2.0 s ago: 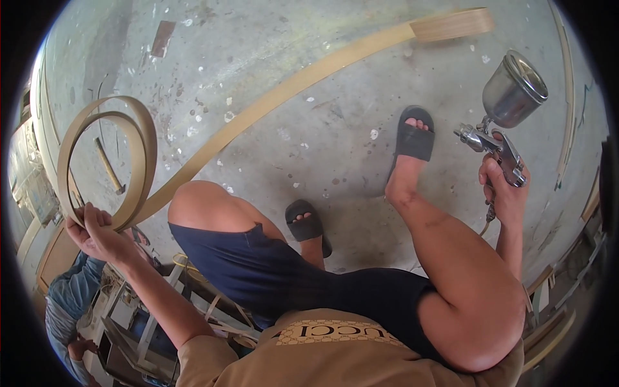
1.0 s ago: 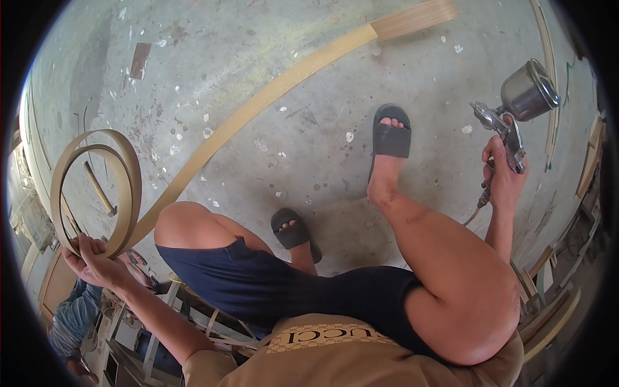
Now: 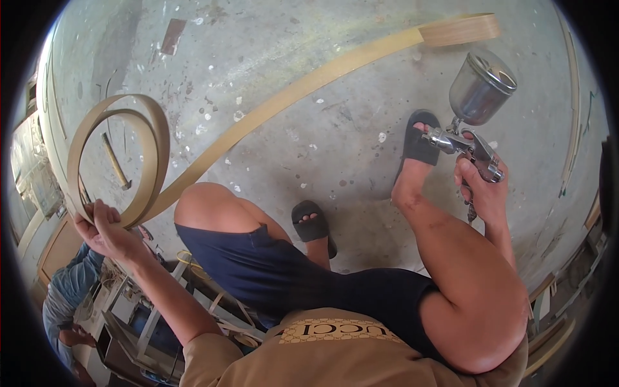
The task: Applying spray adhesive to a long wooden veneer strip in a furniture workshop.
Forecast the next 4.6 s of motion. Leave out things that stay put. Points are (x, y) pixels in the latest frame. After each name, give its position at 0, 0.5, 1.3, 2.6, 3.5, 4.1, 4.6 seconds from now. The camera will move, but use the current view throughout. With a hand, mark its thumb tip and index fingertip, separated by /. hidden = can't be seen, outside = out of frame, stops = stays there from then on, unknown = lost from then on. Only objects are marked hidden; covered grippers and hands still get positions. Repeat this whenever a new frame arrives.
long wooden veneer strip: (236, 133) (226, 140) (227, 139) (240, 133) (229, 139) (251, 122) (282, 102)
metal spray gun with cup: (472, 124) (421, 123) (465, 124) (519, 131) (438, 127) (512, 138) (480, 144)
left hand: (98, 205)/(89, 210) (100, 202)/(92, 210) (100, 201)/(93, 209) (96, 199)/(92, 215) (100, 199)/(92, 205) (91, 194)/(87, 199) (90, 182)/(85, 180)
right hand: (459, 160)/(459, 135) (422, 162)/(420, 131) (461, 159)/(459, 135) (507, 156)/(509, 139) (434, 164)/(432, 138) (492, 152)/(498, 138) (468, 166)/(471, 161)

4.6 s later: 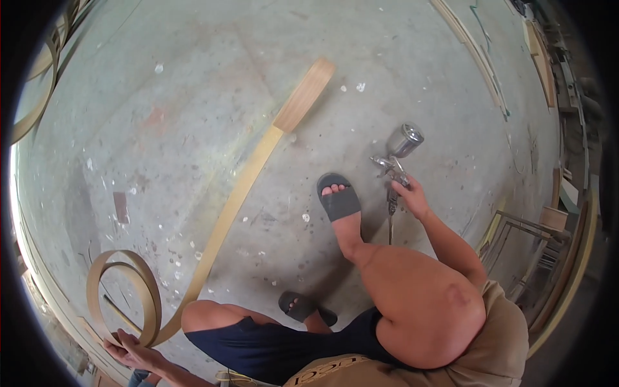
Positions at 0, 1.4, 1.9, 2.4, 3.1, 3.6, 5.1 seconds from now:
long wooden veneer strip: (221, 230) (126, 369) (282, 156) (266, 130) (285, 131) (279, 130) (248, 193)
left hand: (116, 330)/(111, 330) (89, 348)/(83, 344) (181, 191)/(181, 184) (222, 190)/(227, 172) (249, 162)/(264, 169) (208, 167)/(198, 163) (212, 253)/(186, 252)

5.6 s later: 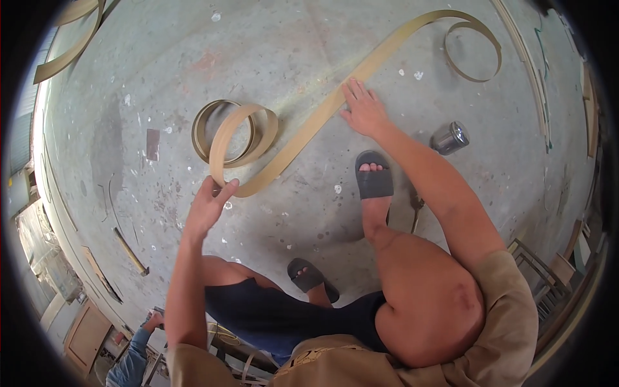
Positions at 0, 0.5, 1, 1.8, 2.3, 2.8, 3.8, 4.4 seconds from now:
long wooden veneer strip: (288, 155) (295, 144) (293, 145) (265, 173) (231, 165) (240, 155) (287, 132) (273, 140)
left hand: (234, 184)/(227, 183) (206, 168)/(195, 151) (213, 106)/(216, 74) (133, 187)/(121, 176) (93, 251)/(91, 241) (82, 257)/(74, 254) (135, 206)/(132, 201) (138, 207)/(132, 200)
right hand: (344, 110)/(346, 84) (346, 109)/(345, 84) (350, 112)/(349, 84) (341, 114)/(345, 82) (337, 114)/(346, 84) (328, 105)/(335, 82) (366, 59)/(379, 45) (375, 84)/(380, 66)

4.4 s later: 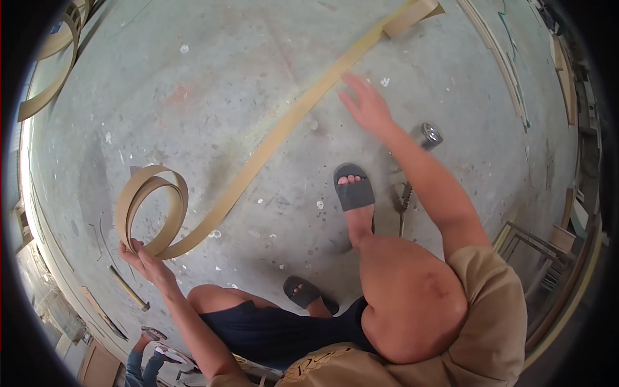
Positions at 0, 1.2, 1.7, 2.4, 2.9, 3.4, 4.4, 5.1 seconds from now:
long wooden veneer strip: (255, 164) (262, 157) (260, 157) (259, 158) (258, 160) (253, 169) (238, 190) (239, 189)
metal spray gun with cup: (427, 140) (464, 132) (473, 142) (478, 146) (482, 139) (443, 152) (365, 181) (396, 163)
left hand: (134, 242)/(127, 236) (132, 223)/(127, 219) (132, 221)/(127, 216) (132, 219)/(127, 214) (132, 221)/(127, 217) (131, 225)/(126, 221) stops
right hand: (347, 98)/(350, 80) (448, 149)/(454, 132) (457, 162)/(462, 145) (461, 169)/(468, 150) (466, 159)/(472, 142) (430, 182)/(436, 156) (373, 219)/(366, 192) (393, 202)/(392, 172)

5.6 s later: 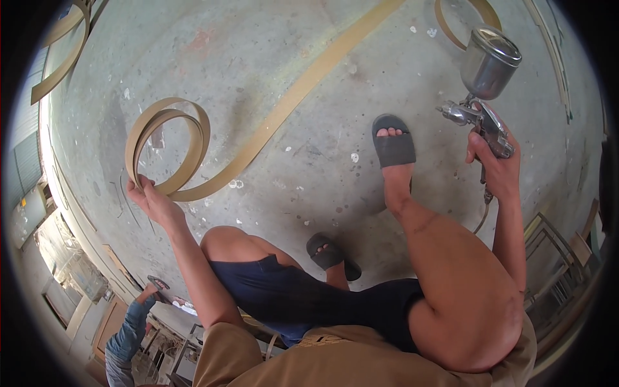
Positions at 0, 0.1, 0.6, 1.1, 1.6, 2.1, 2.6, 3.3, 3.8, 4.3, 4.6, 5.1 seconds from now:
long wooden veneer strip: (261, 136) (263, 135) (269, 126) (273, 122) (271, 123) (266, 130) (259, 137) (257, 139) (259, 139) (262, 135) stops
metal spray gun with cup: (481, 97) (488, 94) (514, 82) (538, 76) (511, 87) (470, 98) (414, 118) (410, 123) (459, 102) (496, 89) (511, 81) (498, 85)
right hand: (473, 135)/(475, 107) (479, 131)/(481, 102) (502, 109)/(503, 88) (522, 94)/(521, 79) (495, 116)/(500, 92) (458, 138)/(462, 106) (418, 161)/(414, 127) (414, 168)/(409, 133) (452, 143)/(455, 110) (484, 120)/(486, 94) (497, 110)/(501, 86) (485, 117)/(488, 92)

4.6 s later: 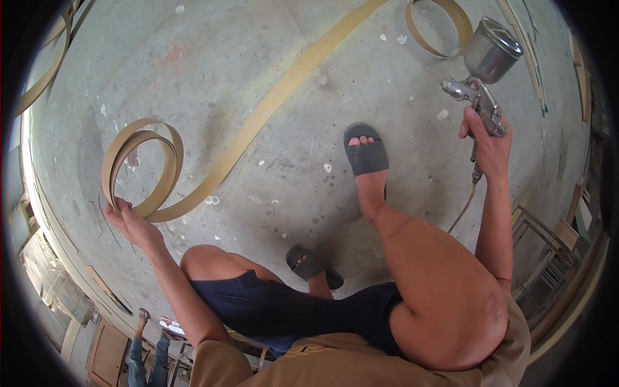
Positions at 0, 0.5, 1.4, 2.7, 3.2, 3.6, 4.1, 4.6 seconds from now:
long wooden veneer strip: (236, 148) (236, 146) (229, 156) (240, 138) (155, 170) (148, 256) (260, 101) (254, 113)
metal spray gun with cup: (482, 81) (468, 87) (351, 133) (447, 131) stops
left hand: (118, 200)/(116, 196) (117, 200)/(115, 196) (120, 201)/(114, 196) (110, 212)/(107, 206) (112, 223)/(106, 203) (101, 275)/(66, 324) (143, 263)/(101, 218) (116, 239)/(91, 235)
right hand: (469, 110)/(472, 87) (456, 119)/(459, 94) (368, 175)/(358, 143) (442, 173)/(447, 168) (201, 201)/(179, 127) (116, 239)/(97, 213) (154, 223)/(130, 198) (419, 34)/(420, 29)

